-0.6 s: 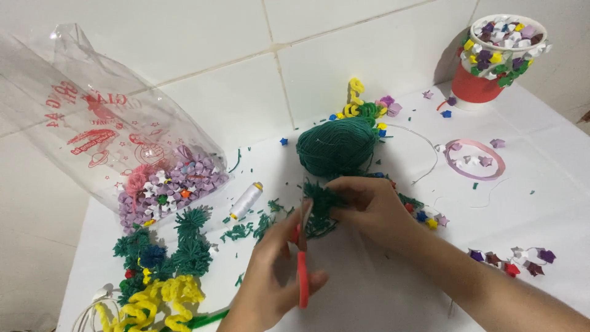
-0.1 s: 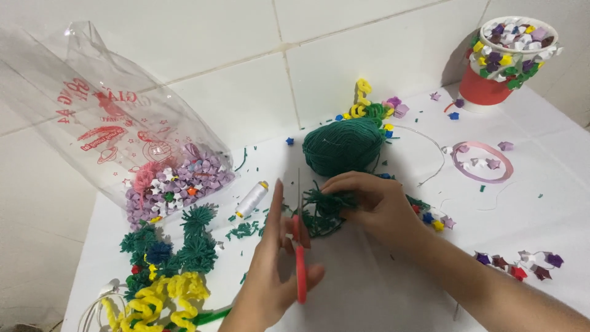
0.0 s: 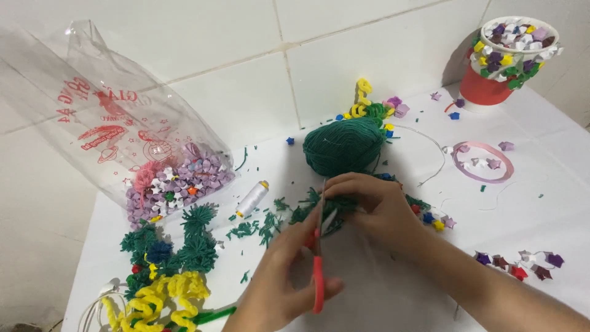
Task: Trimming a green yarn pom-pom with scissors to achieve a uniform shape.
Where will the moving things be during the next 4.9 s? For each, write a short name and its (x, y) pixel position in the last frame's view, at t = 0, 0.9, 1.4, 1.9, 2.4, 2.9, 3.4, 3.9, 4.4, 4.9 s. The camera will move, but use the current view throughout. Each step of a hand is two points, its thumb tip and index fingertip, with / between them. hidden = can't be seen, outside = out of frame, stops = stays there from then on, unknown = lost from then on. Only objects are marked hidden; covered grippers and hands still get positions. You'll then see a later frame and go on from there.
red-handled scissors: (318, 245) (297, 232) (303, 236) (279, 224) (286, 234) (293, 228) (293, 228) (308, 252) (291, 232) (265, 234)
green yarn pom-pom: (329, 203) (342, 185) (330, 192) (330, 192) (321, 209) (325, 198) (329, 202) (326, 198) (325, 200) (320, 198)
left hand: (338, 281)/(311, 195) (317, 256)/(296, 190) (322, 259)/(315, 198) (298, 240)/(290, 196) (314, 255)/(302, 195) (315, 245)/(310, 202) (311, 242)/(308, 198) (342, 290)/(317, 209) (307, 265)/(309, 200) (286, 254)/(280, 195)
right hand: (346, 213)/(325, 196) (339, 194)/(336, 164) (341, 185)/(328, 175) (334, 201)/(330, 166) (327, 220)/(319, 175) (332, 205)/(323, 177) (334, 204)/(326, 170) (331, 209)/(324, 180) stops

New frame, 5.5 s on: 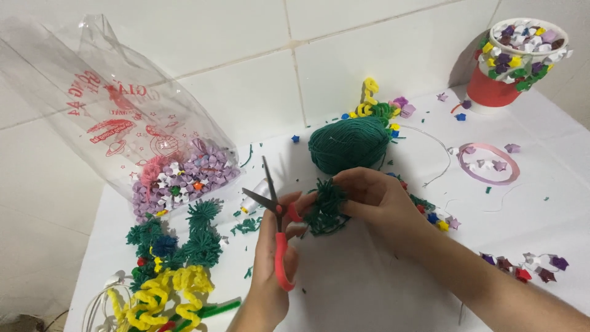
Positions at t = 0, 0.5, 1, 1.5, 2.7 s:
red-handled scissors: (279, 224) (316, 234) (320, 231) (322, 230) (331, 228)
green yarn pom-pom: (329, 196) (333, 183) (335, 176) stops
left hand: (289, 238)/(299, 196) (333, 256)/(329, 228) (332, 249)/(334, 238) (335, 243)/(337, 235) (345, 248)/(343, 235)
right hand: (339, 207)/(332, 181) (348, 193)/(337, 171) (348, 187)/(339, 164) (350, 191)/(341, 165) (347, 187)/(338, 164)

